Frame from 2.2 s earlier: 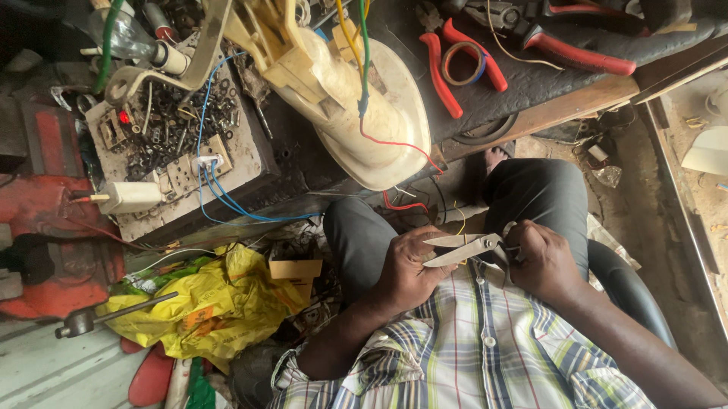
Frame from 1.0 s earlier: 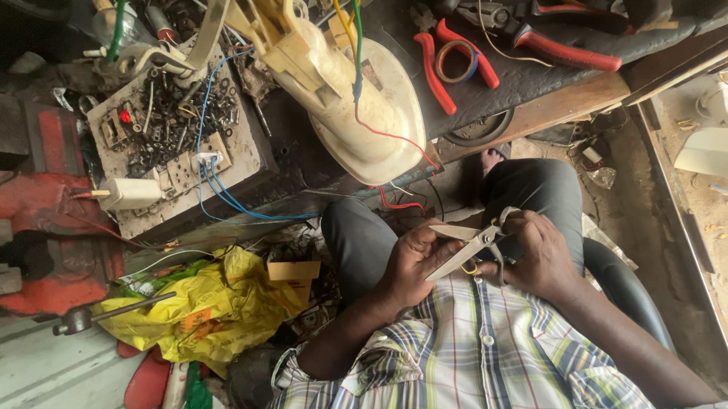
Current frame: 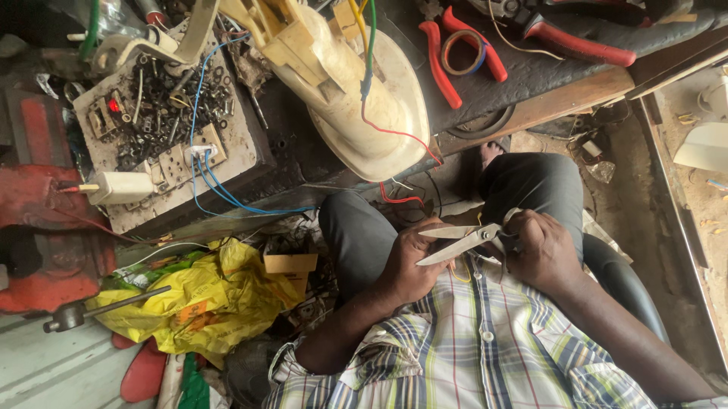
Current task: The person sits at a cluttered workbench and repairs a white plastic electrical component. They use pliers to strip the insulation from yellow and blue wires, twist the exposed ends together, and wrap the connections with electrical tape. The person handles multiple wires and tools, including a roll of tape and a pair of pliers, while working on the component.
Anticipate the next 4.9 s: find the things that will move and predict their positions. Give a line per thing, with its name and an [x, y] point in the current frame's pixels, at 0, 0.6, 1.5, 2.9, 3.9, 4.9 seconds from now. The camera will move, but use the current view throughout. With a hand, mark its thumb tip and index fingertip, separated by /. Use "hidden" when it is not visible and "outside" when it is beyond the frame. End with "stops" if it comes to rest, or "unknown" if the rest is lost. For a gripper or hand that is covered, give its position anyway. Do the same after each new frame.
metal scissors: [486, 234] [490, 229] [611, 101] outside stops
short thin yellow wire: [465, 267] [471, 250] [448, 249] [481, 248] [461, 178] [448, 188]
yellow motor lead wire: [356, 17] [356, 17] [356, 17] outside outside outside
left hand: [453, 252]/[466, 238] [464, 243]/[470, 239] [447, 232]/[451, 226] [491, 127]/[487, 106] [467, 45]/outside [460, 41]/[460, 3]
right hand: [486, 245]/[514, 230] [501, 237]/[523, 235] [584, 180]/[583, 173] outside [490, 21]/[517, 7] [479, 40]/[483, 35]

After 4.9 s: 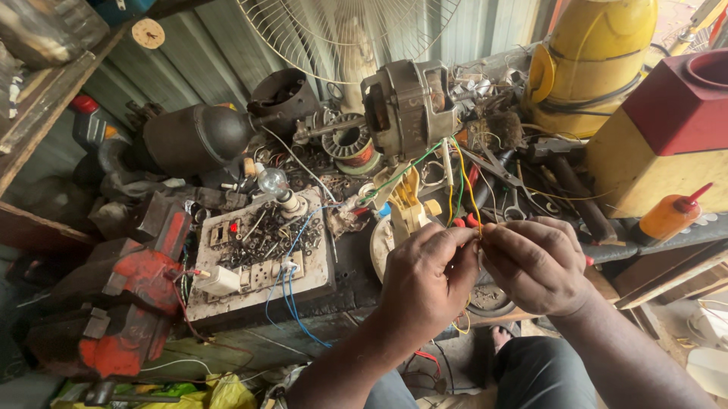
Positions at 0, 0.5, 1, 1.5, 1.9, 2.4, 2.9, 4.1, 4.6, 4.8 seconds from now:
short thin yellow wire: [465, 318] [462, 310] [462, 306] [458, 307] [457, 308] [457, 311] [452, 314] [451, 315] [451, 318] [446, 319]
yellow motor lead wire: [468, 185] [465, 186] [472, 188] [471, 186] [470, 185] [480, 184] [483, 189] [482, 183] [487, 186] [490, 191]
left hand: [475, 246]/[475, 233] [470, 244]/[471, 229] [470, 250]/[478, 230] [469, 246]/[476, 229] [466, 248]/[475, 228] [472, 255]/[481, 229] [475, 256]/[484, 234] stops
right hand: [484, 247]/[485, 245] [487, 240]/[503, 237] [499, 237]/[500, 218] [498, 235]/[517, 226] [487, 246]/[490, 231] [495, 236]/[502, 229] [520, 234]/[533, 224] [494, 235]/[510, 226] [513, 231]/[500, 243] [522, 231]/[520, 225]

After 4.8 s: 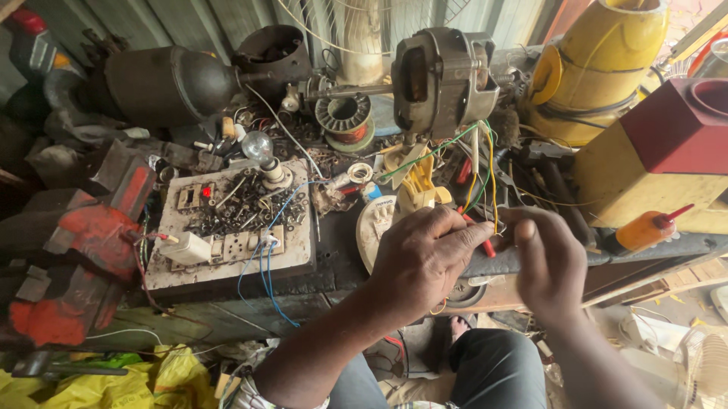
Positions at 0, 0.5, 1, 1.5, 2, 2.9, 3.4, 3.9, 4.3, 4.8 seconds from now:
right hand: [516, 225]/[514, 219] [498, 240]/[504, 235] [502, 230]/[517, 225] [505, 240]/[503, 229] [502, 237]/[510, 230] [505, 243]/[509, 239] [507, 236]/[524, 230] [514, 241]/[503, 239] [502, 232]/[515, 230] [524, 230]/[505, 233]

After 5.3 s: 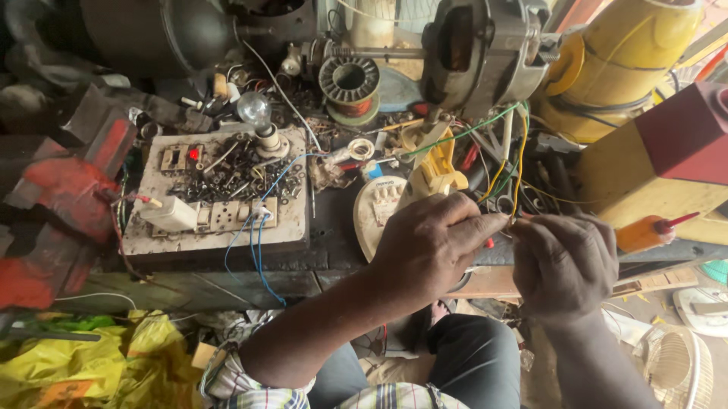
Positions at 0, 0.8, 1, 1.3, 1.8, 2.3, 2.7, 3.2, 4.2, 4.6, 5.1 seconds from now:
short thin yellow wire: hidden hidden [496, 230] [496, 235] [503, 229] [436, 255] stops
roll of blue electrical tape: hidden hidden hidden hidden hidden [462, 219] [446, 277] [424, 358] [416, 344] stops
left hand: [483, 246]/[504, 217] [486, 248]/[498, 216] [482, 244]/[492, 218] [486, 246]/[490, 225] [490, 250]/[488, 225] [403, 327]/[397, 312] [399, 351]/[397, 333] [421, 383]/[428, 342] [412, 370]/[412, 348] [418, 379]/[413, 350] [421, 368]/[417, 352]
right hand: [517, 222]/[520, 219] [548, 218]/[535, 214] [512, 238]/[502, 213] [515, 233]/[503, 219] [526, 219]/[512, 226] [461, 239]/[456, 224] [479, 281]/[471, 263] [431, 383]/[426, 355] [435, 362]/[438, 348] [433, 366]/[438, 356] [430, 371]/[432, 356]

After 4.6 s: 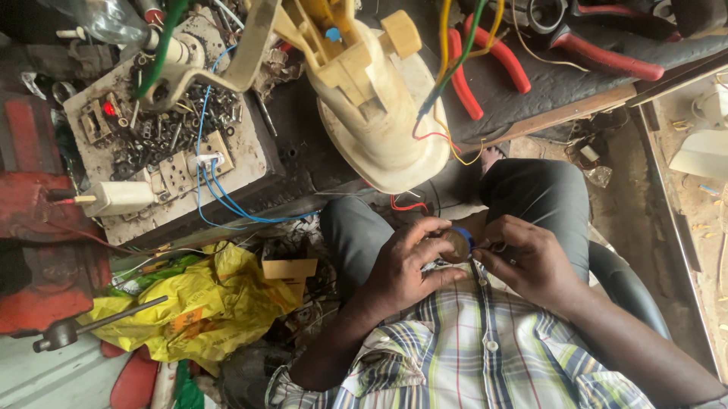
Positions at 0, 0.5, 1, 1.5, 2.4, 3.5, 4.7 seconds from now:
roll of blue electrical tape: [456, 243] [455, 245] [452, 261] [419, 267] [459, 261] [461, 273] [289, 163]
strip of blue tape: hidden hidden [476, 248] [463, 237] [466, 257] [489, 262] hidden
left hand: [460, 277]/[448, 250] [462, 265]/[454, 250] [453, 286]/[447, 274] [424, 282]/[404, 274] [450, 276]/[461, 232] [482, 287]/[466, 244] [327, 147]/[297, 132]
right hand: [477, 258]/[481, 247] [474, 263]/[473, 251] [496, 236]/[505, 231] [508, 223]/[513, 216] [472, 265]/[476, 257] [482, 240]/[477, 240] [487, 239]/[481, 235]

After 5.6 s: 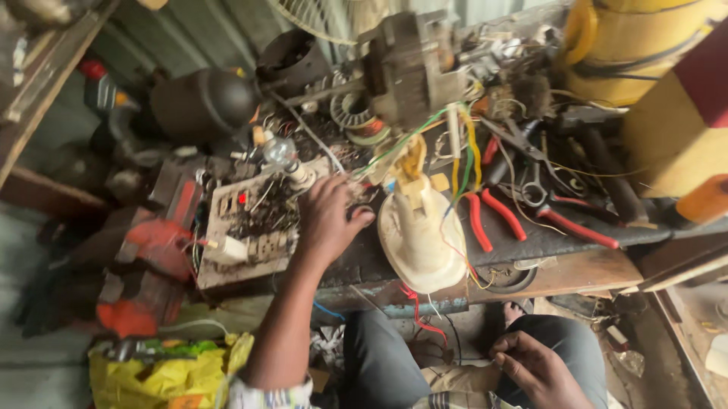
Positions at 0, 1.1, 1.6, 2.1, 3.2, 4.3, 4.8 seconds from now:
short thin yellow wire: [469, 270] [469, 270] [460, 280] [418, 307] [439, 228] [417, 303] [408, 304]
yellow motor lead wire: [474, 153] [474, 153] [463, 159] [441, 157] [449, 161] [442, 172] [437, 171]
strip of blue tape: hidden [507, 343] [502, 305] [449, 255] [442, 235] [424, 220] [423, 221]
left hand: [370, 214]/[350, 189] [472, 201]/[453, 171] [457, 225]/[452, 214] [436, 259]/[429, 220] [430, 252]/[423, 227] [418, 239]/[418, 221] [411, 236]/[411, 219]
right hand: [503, 362]/[500, 350] [517, 337]/[511, 324] [512, 297]/[505, 258] [463, 248]/[475, 189] [458, 239]/[455, 231] [441, 228]/[439, 211] [441, 229]/[441, 214]

